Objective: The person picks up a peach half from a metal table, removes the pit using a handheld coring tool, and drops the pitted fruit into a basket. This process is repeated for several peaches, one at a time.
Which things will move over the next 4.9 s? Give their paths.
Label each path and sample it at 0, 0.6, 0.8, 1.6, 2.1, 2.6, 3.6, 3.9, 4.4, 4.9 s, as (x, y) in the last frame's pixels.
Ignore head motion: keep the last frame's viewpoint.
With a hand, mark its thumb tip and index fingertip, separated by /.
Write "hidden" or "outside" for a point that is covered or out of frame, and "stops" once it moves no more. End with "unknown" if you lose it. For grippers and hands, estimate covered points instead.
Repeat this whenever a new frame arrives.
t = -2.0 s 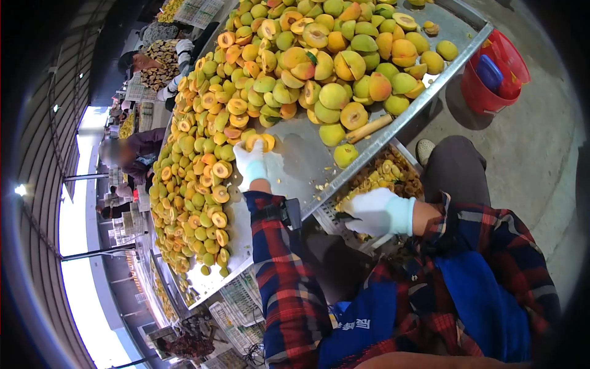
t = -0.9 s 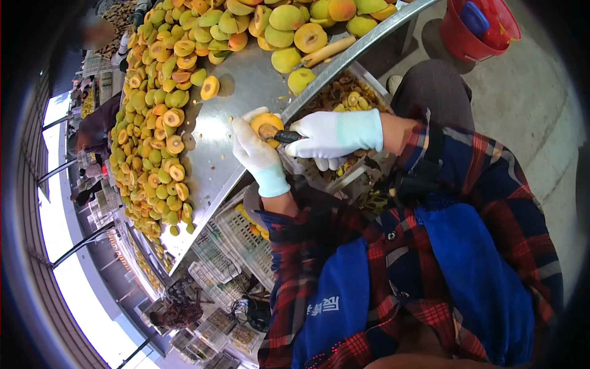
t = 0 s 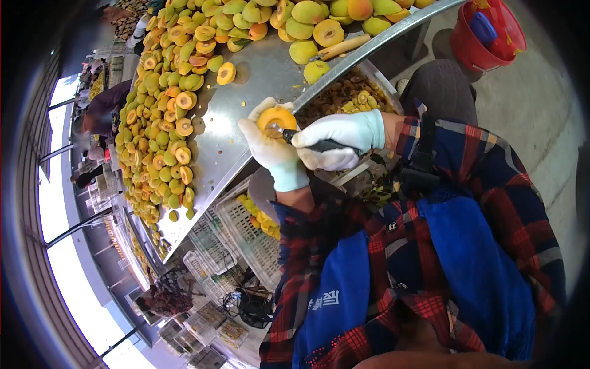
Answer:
black-handled coring tool: (293, 137) (322, 128) (315, 134) (294, 106) (298, 121) (300, 124) (326, 125) (332, 125) (329, 133) (299, 125)
orange-fleshed peach half: (226, 74) (226, 74) (226, 74) (258, 101) (278, 115) (279, 119) (230, 183) hidden hidden hidden
yellow-green peach half: (303, 52) (303, 52) (303, 52) (303, 52) (303, 52) (303, 52) (303, 52) (303, 52) (280, 76) (249, 125)
left hand: (240, 124)/(262, 104) (207, 166)/(210, 171) (210, 96)/(197, 98) (230, 102)/(254, 82) (247, 109)/(270, 97) (251, 121)/(259, 105) (215, 180)/(217, 172) (255, 122)/(240, 114) (289, 76)/(272, 70) (221, 125)/(247, 104)
right hand: (299, 141)/(319, 165) (328, 138)/(332, 125) (321, 145)/(327, 132) (295, 120)/(308, 109) (302, 132)/(312, 120) (299, 141)/(309, 151) (346, 142)/(353, 131) (349, 130)/(349, 126) (348, 141)/(346, 137) (303, 140)/(311, 126)

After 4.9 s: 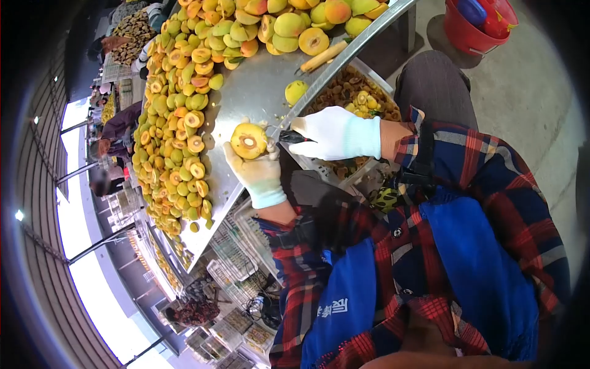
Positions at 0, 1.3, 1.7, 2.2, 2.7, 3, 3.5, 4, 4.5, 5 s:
black-handled coring tool: (291, 137) (292, 158) (295, 163) (303, 171) (328, 115) (329, 125) (326, 132) (296, 119) (295, 125) (299, 139)
yellow-green peach half: (249, 140) (275, 149) (279, 151) (271, 148) hidden hidden hidden hidden hidden hidden
yellow peach half: hidden hidden hidden hidden hidden hidden (291, 55) (264, 114) (274, 124) (279, 129)
left hand: (223, 144)/(244, 121) (242, 149)/(266, 135) (245, 146)/(273, 132) (239, 155)/(264, 133) (250, 116)/(229, 107) (296, 50)/(274, 24) (300, 59)/(276, 47) (238, 116)/(255, 96) (246, 122)/(263, 106) (254, 125)/(267, 117)
right hand: (296, 151)/(304, 136) (295, 172)/(312, 187) (296, 176)/(314, 189) (303, 187)/(319, 188) (335, 125)/(341, 117) (340, 131)/(343, 124) (335, 139)/(340, 130) (298, 132)/(306, 117) (297, 137)/(307, 124) (304, 156)/(321, 166)

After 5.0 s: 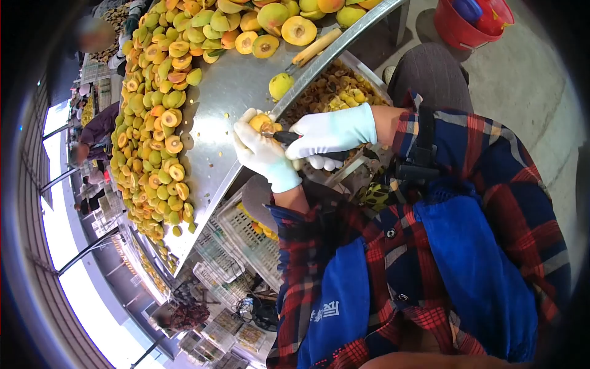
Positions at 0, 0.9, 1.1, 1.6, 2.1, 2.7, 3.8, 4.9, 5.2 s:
black-handled coring tool: (287, 137) (326, 151) (316, 150) (305, 138) (283, 123) (287, 144) (313, 133) (272, 114) (272, 116)
small yellow-green peach half: (281, 87) (281, 87) (281, 87) (247, 92) (259, 121) (264, 133) hidden hidden hidden
greenish-yellow peach half: (265, 46) (265, 46) (265, 46) (265, 46) (265, 46) (265, 46) (266, 42) (250, 128) (271, 133)
left hand: (237, 123)/(250, 113) (208, 177)/(209, 180) (242, 128)/(227, 130) (230, 91)/(245, 80) (225, 124)/(251, 98) (235, 122)/(256, 113) (272, 50)/(251, 42) (222, 133)/(234, 110) (245, 126)/(253, 107)
right hand: (293, 156)/(311, 166) (334, 162)/(343, 152) (333, 156)/(335, 146) (317, 149)/(320, 135) (288, 138)/(300, 131) (291, 160)/(309, 173) (333, 138)/(332, 132) (275, 130)/(279, 113) (274, 128)/(279, 111)

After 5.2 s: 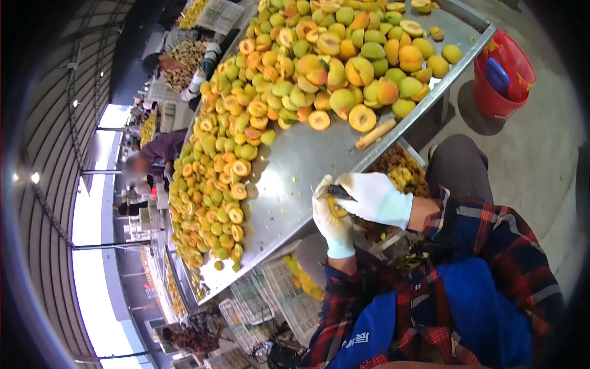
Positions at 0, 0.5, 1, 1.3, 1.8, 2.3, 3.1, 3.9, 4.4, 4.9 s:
black-handled coring tool: (338, 192) (344, 188) (352, 197) (350, 208) (351, 206) (353, 201) (348, 197) (351, 207) (345, 220) (338, 221)
greenish-yellow peach half: (336, 205) (339, 205) (326, 205) (331, 209) (337, 203) (325, 197) (335, 193) (336, 203) (328, 216) (322, 220)
left hand: (315, 195)/(323, 180) (321, 193)/(326, 182) (300, 198)/(317, 184) (307, 204)/(325, 190) (314, 196)/(324, 191) (293, 189)/(315, 182) (303, 193)/(322, 176) (308, 194)/(332, 188) (301, 210)/(320, 201) (296, 215)/(311, 202)
right hand: (339, 202)/(344, 189) (344, 206)/(350, 195) (346, 208)/(352, 192) (353, 219)/(356, 205) (362, 214)/(364, 203) (357, 213)/(363, 201) (353, 209)/(355, 196) (358, 217)/(362, 208) (350, 237)/(357, 236) (344, 236)/(352, 233)

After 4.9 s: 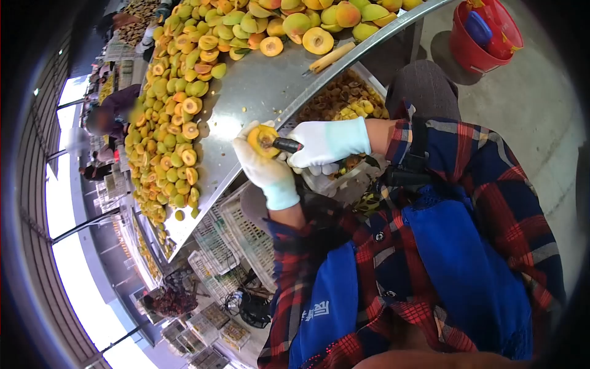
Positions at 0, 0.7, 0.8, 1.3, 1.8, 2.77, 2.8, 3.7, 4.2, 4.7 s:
black-handled coring tool: (287, 145) (270, 118) (270, 122) (268, 120) (308, 141) (302, 131) (298, 131) (280, 122) (281, 136) (276, 136)
greenish-yellow peach half: (264, 140) (244, 117) (245, 117) (252, 111) (220, 152) hidden hidden hidden hidden hidden
orange-fleshed peach half: (192, 105) (192, 105) (192, 105) (192, 105) (192, 105) (209, 123) (212, 125) (257, 124) stops
left hand: (237, 138)/(255, 125) (233, 111)/(238, 102) (232, 109)/(239, 101) (224, 102)/(252, 97) (198, 152)/(215, 141) (208, 117)/(200, 121) (210, 119)/(204, 123) (233, 123)/(248, 109) (234, 117)/(254, 108) (229, 116)/(250, 107)
right hand: (293, 162)/(303, 159) (275, 124)/(281, 112) (271, 130)/(278, 123) (272, 140)/(285, 151) (318, 145)/(316, 135) (312, 137)/(324, 127) (307, 136)/(319, 126) (281, 133)/(287, 119) (283, 147)/(290, 137) (280, 150)/(282, 149)

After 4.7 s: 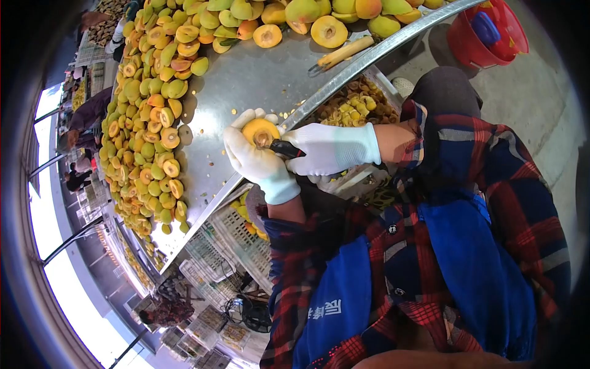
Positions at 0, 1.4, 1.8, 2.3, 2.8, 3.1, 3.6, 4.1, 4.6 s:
black-handled coring tool: (286, 149) (313, 145) (295, 139) (275, 138) (279, 139) (280, 133) (277, 131) (277, 143) (281, 149)
orange-fleshed peach half: (170, 137) (167, 134) (183, 139) (249, 141) (253, 142) (255, 140) stops
left hand: (227, 129)/(252, 114) (174, 131)/(157, 138) (175, 141)/(182, 134) (217, 146)/(230, 123) (228, 134)/(236, 125) (226, 134)/(242, 125) (225, 134)/(243, 123) (222, 137)/(238, 127) (219, 133)/(240, 121)
right hand: (292, 166)/(293, 164) (328, 151)/(329, 138) (304, 149)/(310, 133) (280, 154)/(291, 136) (289, 154)/(303, 151) (289, 140)/(298, 127) (286, 137)/(295, 123) (286, 156)/(297, 150) (286, 169)/(304, 183)

